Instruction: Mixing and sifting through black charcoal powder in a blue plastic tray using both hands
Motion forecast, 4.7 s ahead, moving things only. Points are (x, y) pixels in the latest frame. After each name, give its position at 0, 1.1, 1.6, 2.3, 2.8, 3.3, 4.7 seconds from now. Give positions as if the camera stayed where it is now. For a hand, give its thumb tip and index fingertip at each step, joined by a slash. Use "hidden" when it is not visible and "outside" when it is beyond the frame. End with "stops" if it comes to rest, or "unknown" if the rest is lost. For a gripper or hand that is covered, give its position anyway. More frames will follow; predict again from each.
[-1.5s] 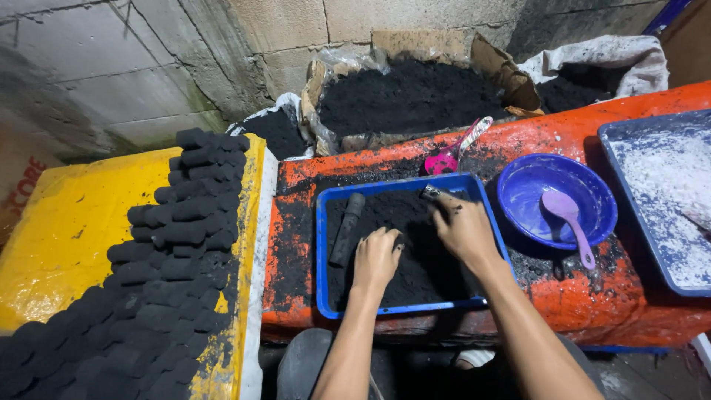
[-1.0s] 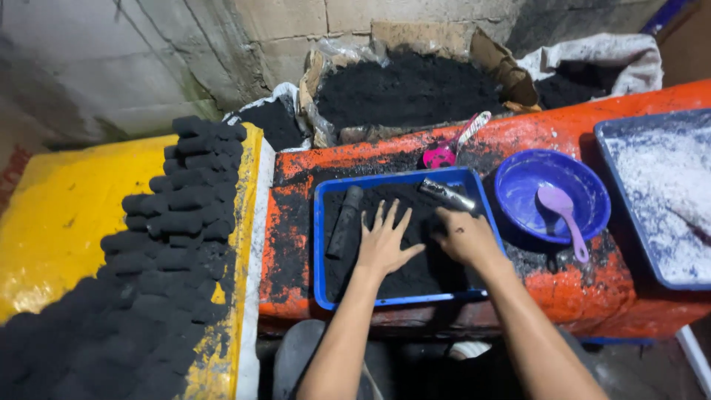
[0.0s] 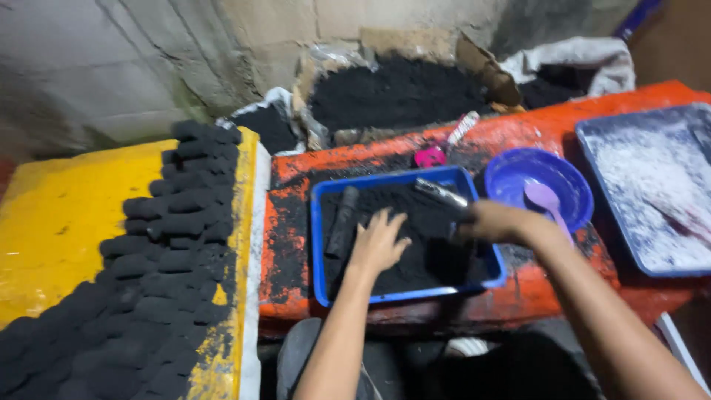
black charcoal powder: (413, 240) (411, 219) (426, 245) (417, 252) (401, 234) (405, 238) (405, 231)
left hand: (406, 242)/(404, 218) (402, 221)/(400, 200) (407, 234)/(404, 216) (407, 252)/(406, 229) (415, 230)/(391, 213) (391, 220)/(388, 211) (385, 203)/(377, 201)
right hand: (454, 234)/(462, 230) (523, 374)/(509, 360) (480, 318)/(470, 303) (448, 359)/(434, 306) (402, 269)/(410, 211) (424, 227)/(417, 212) (421, 219)/(420, 198)

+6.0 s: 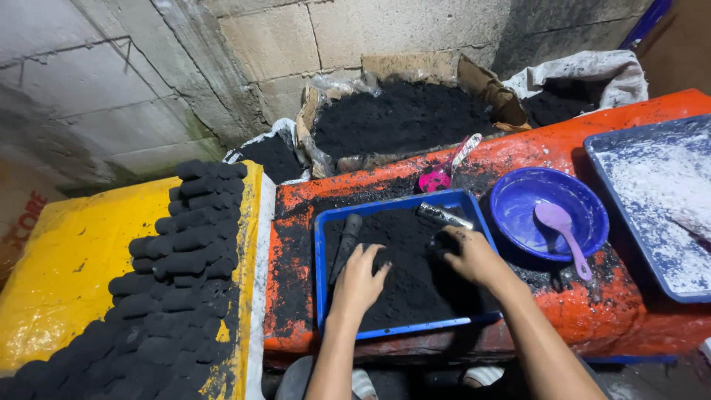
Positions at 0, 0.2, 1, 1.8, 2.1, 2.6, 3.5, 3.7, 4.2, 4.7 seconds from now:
left hand: (388, 265)/(385, 248) (417, 277)/(384, 254) (383, 240)/(382, 257) (405, 280)/(390, 246) (429, 274)/(397, 252) (390, 243)/(384, 239) (419, 265)/(391, 237) (411, 244)/(387, 225) (386, 236)/(381, 230) (416, 253)/(400, 240)
right hand: (446, 255)/(443, 228) (419, 315)/(425, 244) (430, 248)/(425, 242) (434, 286)/(432, 237) (407, 289)/(412, 241) (427, 242)/(424, 214) (413, 303)/(422, 234) (398, 274)/(403, 229) (420, 254)/(412, 227) (401, 278)/(400, 240)

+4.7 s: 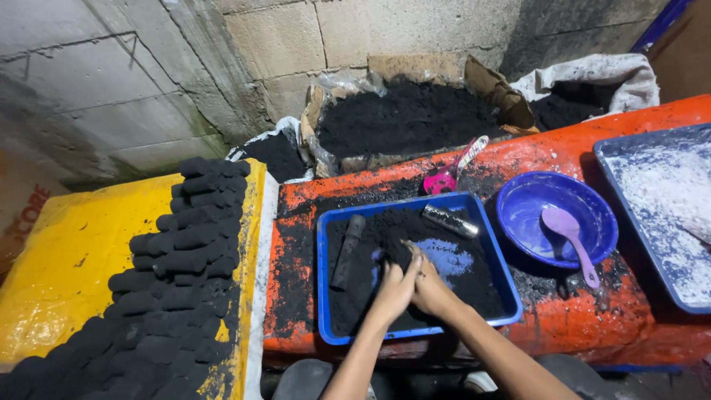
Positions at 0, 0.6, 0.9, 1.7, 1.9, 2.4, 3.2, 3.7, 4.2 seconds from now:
left hand: (419, 257)/(403, 243) (403, 274)/(379, 243) (408, 251)/(388, 241) (387, 249)/(387, 229) (380, 252)/(375, 238) (414, 302)/(394, 254) (390, 238)/(387, 252) (385, 241)/(382, 263) (376, 245)/(377, 237)
right hand: (403, 281)/(403, 242) (428, 303)/(427, 233) (396, 281)/(393, 239) (401, 284)/(398, 245) (418, 275)/(403, 248) (421, 262)/(418, 248) (422, 241)/(429, 231) (422, 282)/(432, 234) (388, 274)/(386, 231)

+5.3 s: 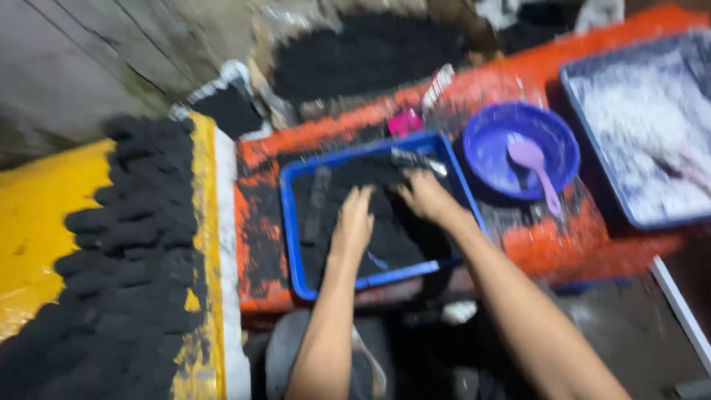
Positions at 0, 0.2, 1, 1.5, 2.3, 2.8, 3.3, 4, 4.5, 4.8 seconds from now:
black charcoal powder: (387, 218) (384, 217) (378, 216) (366, 215) (378, 218) (388, 216) (383, 212) (382, 212) (383, 214) (379, 210)
left hand: (372, 213)/(374, 188) (368, 213)/(367, 207) (365, 217)/(362, 190) (351, 208)/(351, 191) (358, 208)/(362, 194) (385, 226)/(367, 188) (371, 194)/(369, 183) (351, 211)/(361, 180) (403, 215)/(370, 197) (372, 204)/(364, 186)
right hand: (395, 189)/(400, 177) (392, 198)/(398, 198) (379, 226)/(374, 168) (363, 211)/(365, 202) (386, 220)/(372, 202) (402, 230)/(400, 179) (394, 193)/(391, 170) (401, 203)/(396, 177) (389, 246)/(384, 188) (392, 210)/(383, 174)

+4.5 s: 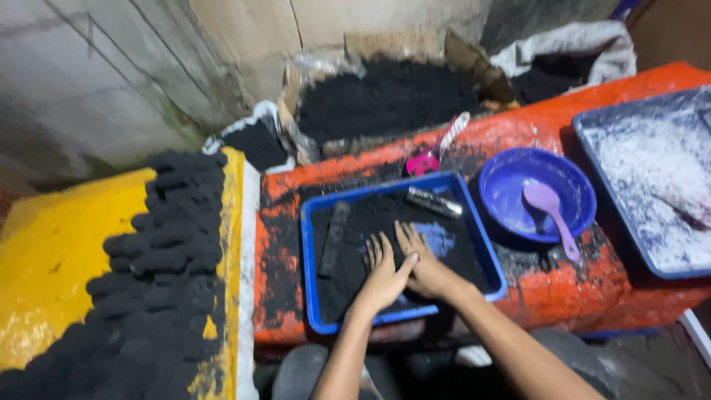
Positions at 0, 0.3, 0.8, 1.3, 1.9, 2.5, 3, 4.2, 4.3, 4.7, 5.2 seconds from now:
left hand: (415, 253)/(383, 234) (385, 241)/(377, 222) (375, 238)/(375, 224) (394, 261)/(393, 246) (375, 236)/(369, 238) (367, 260)/(368, 228) (372, 233)/(367, 231) (387, 245)/(392, 228) (383, 234)/(381, 224) (378, 250)/(370, 248) (407, 245)/(383, 237)
right hand: (400, 282)/(397, 225) (404, 247)/(396, 211) (419, 229)/(413, 202) (408, 256)/(397, 232) (403, 273)/(398, 217) (389, 258)/(373, 235) (399, 236)/(399, 214) (436, 282)/(428, 237) (430, 274)/(423, 240) (404, 253)/(405, 241) (392, 272)/(390, 228)

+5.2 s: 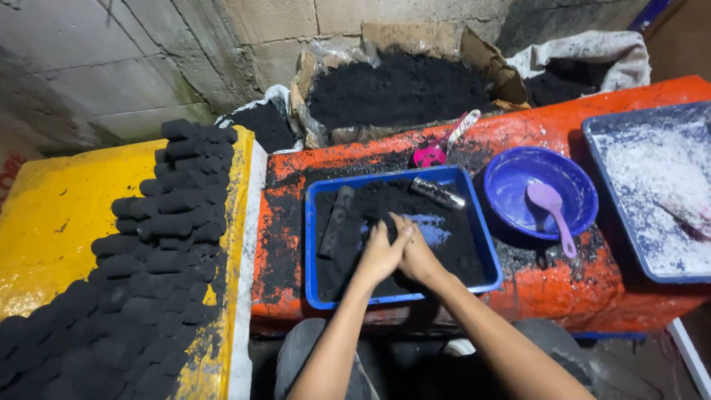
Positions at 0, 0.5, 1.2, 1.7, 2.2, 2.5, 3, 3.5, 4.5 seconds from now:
left hand: (412, 228)/(388, 220) (367, 209)/(376, 221) (378, 225)/(370, 228) (399, 216)/(387, 216) (372, 207)/(377, 215) (389, 217)/(380, 204) (391, 228)/(393, 207) (374, 234)/(376, 216) (380, 228)/(370, 220)
right hand: (394, 255)/(395, 212) (408, 220)/(405, 200) (425, 222)/(425, 212) (396, 247)/(392, 207) (406, 220)/(405, 190) (414, 211)/(413, 195) (422, 258)/(423, 218) (419, 252)/(406, 232) (417, 212)/(410, 201)

